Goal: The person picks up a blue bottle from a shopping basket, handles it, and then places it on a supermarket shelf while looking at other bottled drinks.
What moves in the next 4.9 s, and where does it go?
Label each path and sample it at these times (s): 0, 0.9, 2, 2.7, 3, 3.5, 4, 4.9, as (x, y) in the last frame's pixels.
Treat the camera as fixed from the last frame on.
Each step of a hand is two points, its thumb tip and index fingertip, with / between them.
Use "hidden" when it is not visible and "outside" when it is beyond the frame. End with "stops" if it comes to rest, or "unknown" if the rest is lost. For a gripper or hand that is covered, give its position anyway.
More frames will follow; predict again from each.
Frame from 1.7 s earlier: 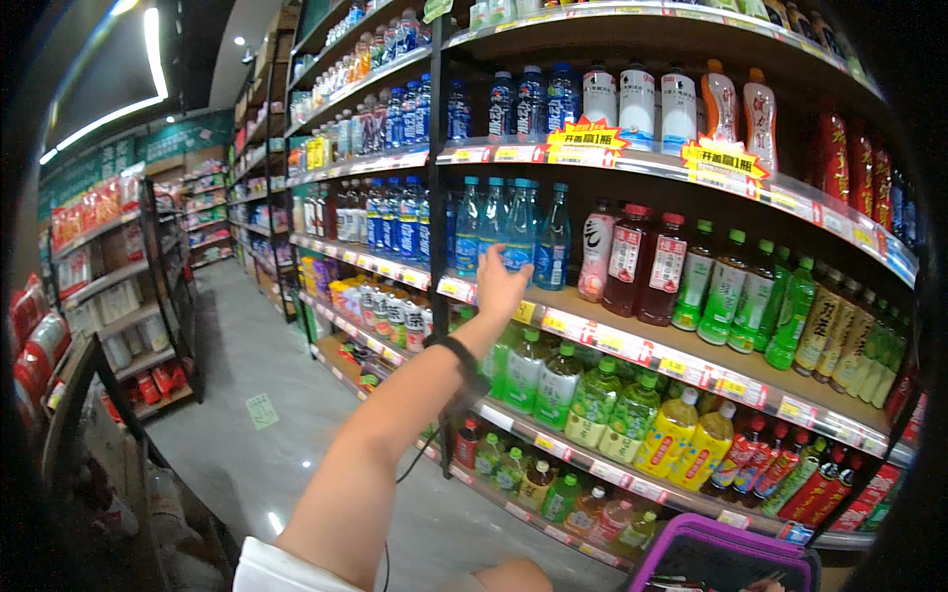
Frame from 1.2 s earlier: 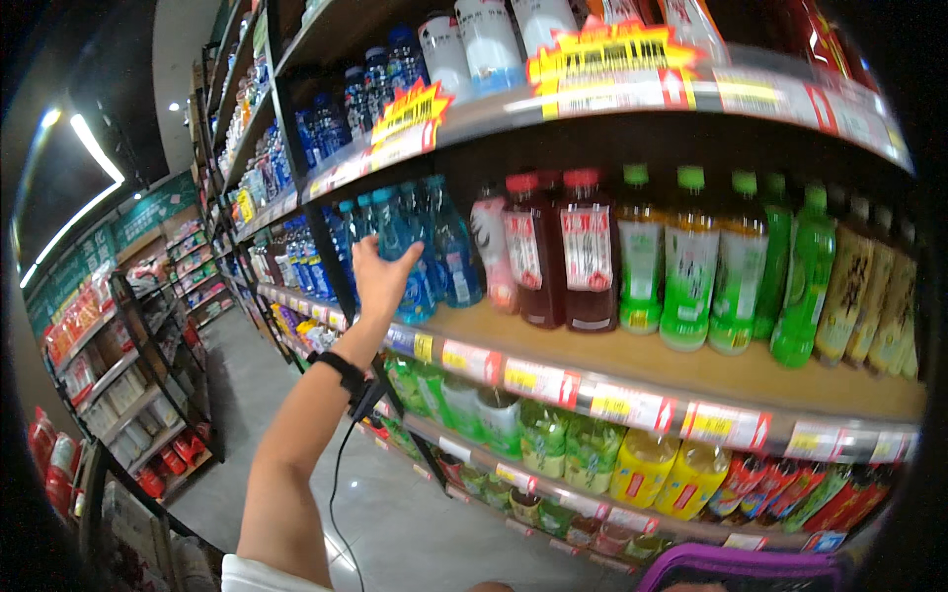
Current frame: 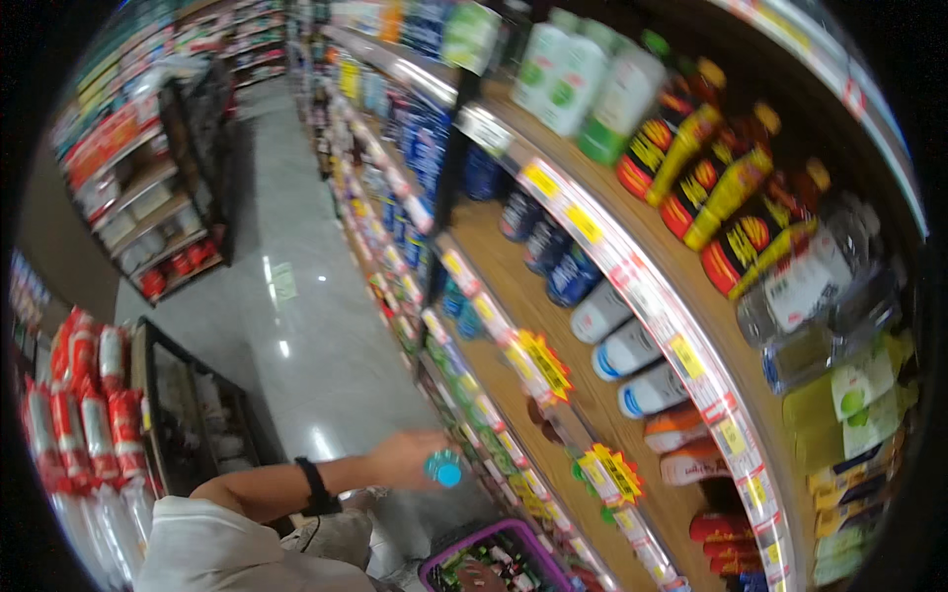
blue drink bottle with teal cap: (441, 466) (317, 556) (378, 489) (411, 463) (424, 453) (442, 437) (358, 534) outside
left hand: (445, 497)/(455, 464) (355, 567)/(317, 524) (402, 497)/(380, 474) (498, 425)/(479, 425) (503, 420)/(485, 419) (466, 449)/(448, 435) (383, 539)/(365, 527) outside
right hand: outside (375, 579)/(344, 552) (501, 474)/(492, 457) (562, 342)/(567, 332) (566, 340)/(569, 332) (594, 428)/(584, 425) (556, 497)/(541, 482) (459, 530)/(454, 515)

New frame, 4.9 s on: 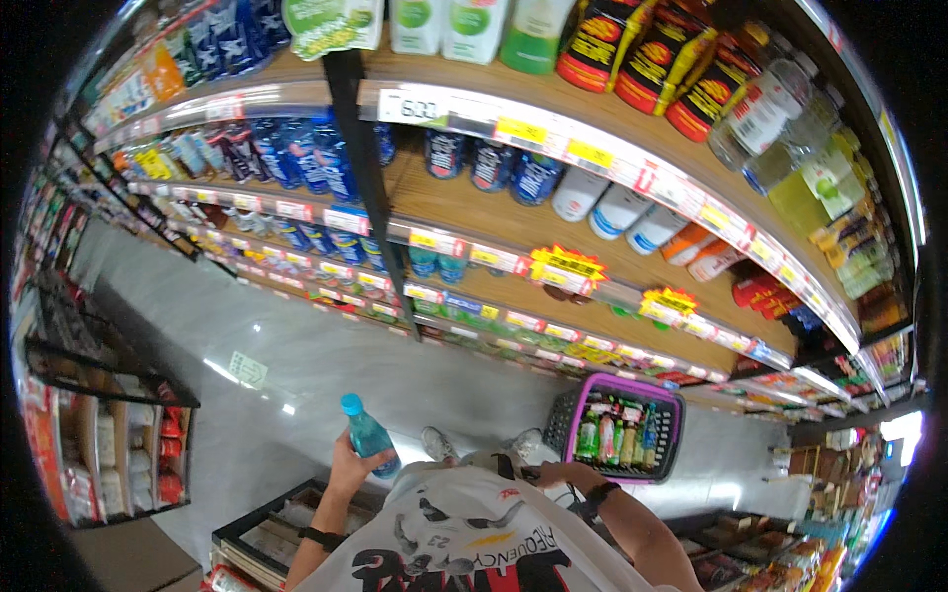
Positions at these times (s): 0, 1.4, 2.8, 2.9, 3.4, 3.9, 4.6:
blue drink bottle with teal cap: (369, 438) hidden hidden hidden (544, 283) (540, 304) (531, 317)
left hand: (394, 450)/(378, 431) (624, 493)/(604, 442) (579, 415)/(528, 364) (581, 409)/(532, 359) (589, 381)/(546, 326) (582, 403)/(551, 347) (574, 411)/(546, 354)
right hand: (530, 484)/(527, 469) (726, 478)/(691, 443) (620, 289)/(609, 287) (625, 283)/(601, 274) (530, 166)/(502, 172) (525, 173)/(510, 238) (510, 193)/(499, 231)

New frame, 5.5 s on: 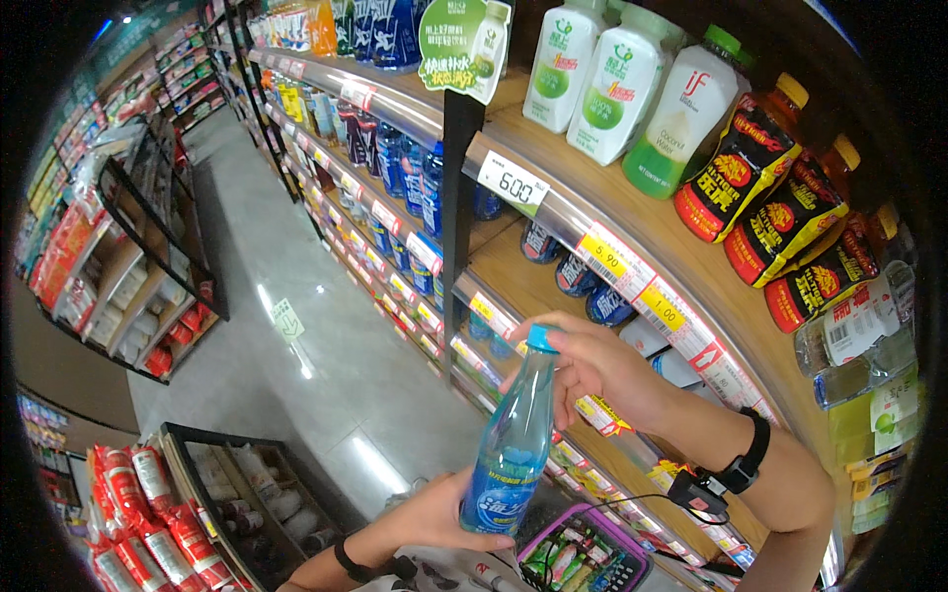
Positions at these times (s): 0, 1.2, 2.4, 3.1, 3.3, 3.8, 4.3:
blue drink bottle with teal cap: (514, 441) (521, 435) (507, 481) (517, 465) (518, 459) (524, 448) (526, 439)
left hand: (508, 545)/(510, 482) (512, 533)/(522, 475) (479, 551)/(469, 489) unknown
right hand: (550, 333)/(516, 343) (554, 321)/(534, 344) (531, 366)/(534, 369) (544, 336)/(544, 346) (548, 333)/(547, 342) (553, 329)/(552, 341) (554, 321)/(554, 334)

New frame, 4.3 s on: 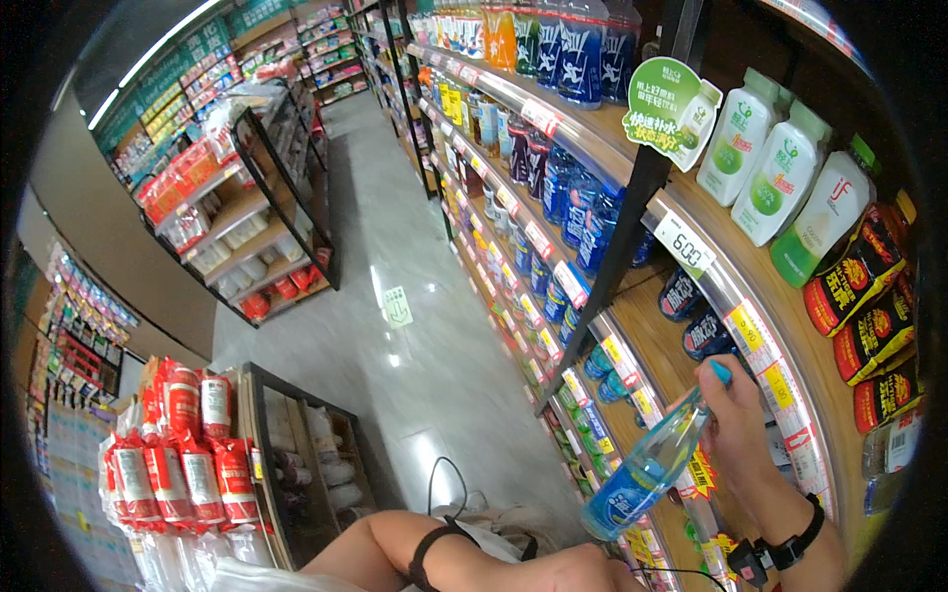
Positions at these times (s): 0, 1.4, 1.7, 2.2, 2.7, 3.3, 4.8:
blue drink bottle with teal cap: (652, 462) (661, 459) (661, 454) (669, 452) (665, 446) (660, 443) (625, 461)
right hand: (701, 367)/(695, 378) (714, 364)/(710, 375) (707, 362)/(703, 374) (712, 362)/(706, 377) (707, 361)/(703, 376) (702, 362)/(697, 375) (685, 390)/(672, 389)

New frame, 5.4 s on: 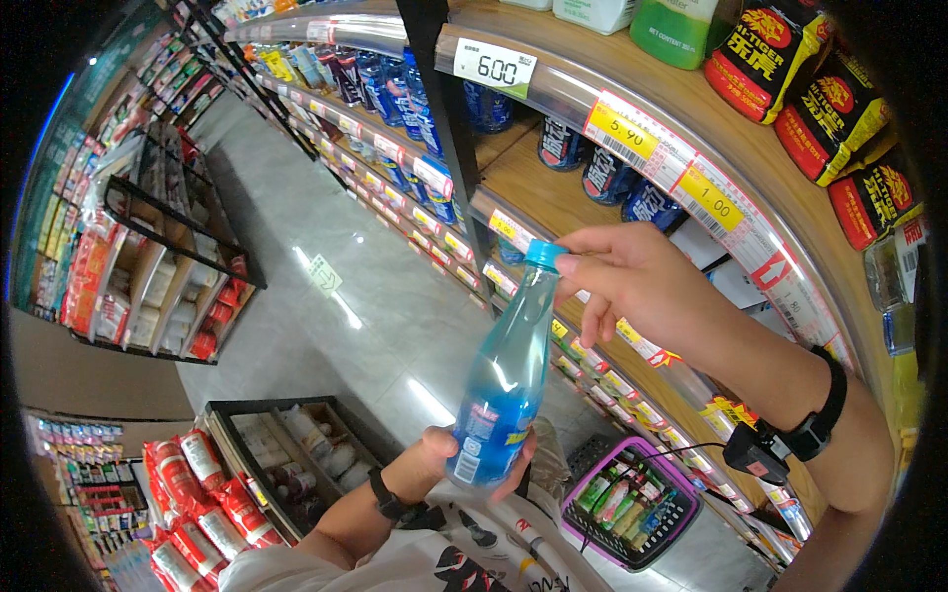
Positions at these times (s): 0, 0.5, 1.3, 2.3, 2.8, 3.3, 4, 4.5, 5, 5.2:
blue drink bottle with teal cap: (505, 379) (537, 364) (432, 380) outside (611, 527) (600, 490) (600, 477) stops
left hand: (443, 442)/(530, 444) (511, 459)/(520, 419) (338, 512)/(354, 481) outside unknown
right hand: (567, 267)/(552, 275) (570, 288)/(548, 277) (433, 417)/(434, 375) outside (628, 536)/(624, 542) (627, 506)/(627, 512) (593, 528)/(594, 527) (607, 503)/(610, 505) (527, 410)/(533, 406) (515, 345)/(527, 332)

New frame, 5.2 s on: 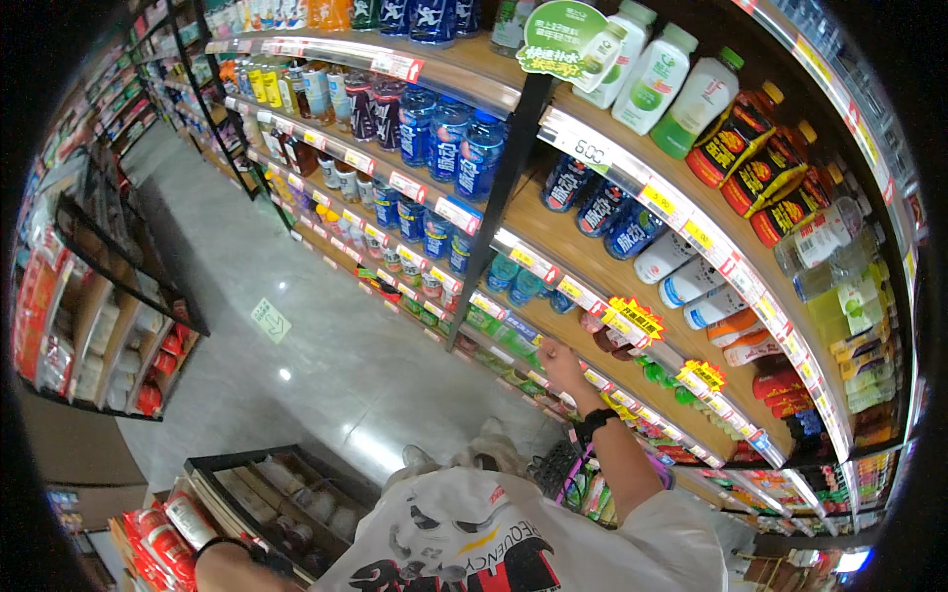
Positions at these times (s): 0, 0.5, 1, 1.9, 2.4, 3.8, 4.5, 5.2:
blue drink bottle with teal cap: (524, 287) (527, 293) (525, 314) (588, 473) (531, 437) (685, 426) stops
left hand: outside (386, 517)/(388, 493) (646, 488)/(646, 466) unknown
right hand: (537, 354)/(542, 343) (529, 277)/(554, 267) (537, 307)/(545, 293) (594, 513)/(595, 483) (501, 492)/(506, 460) (745, 407)/(741, 407) (743, 413)/(737, 413) (740, 409)/(731, 406)

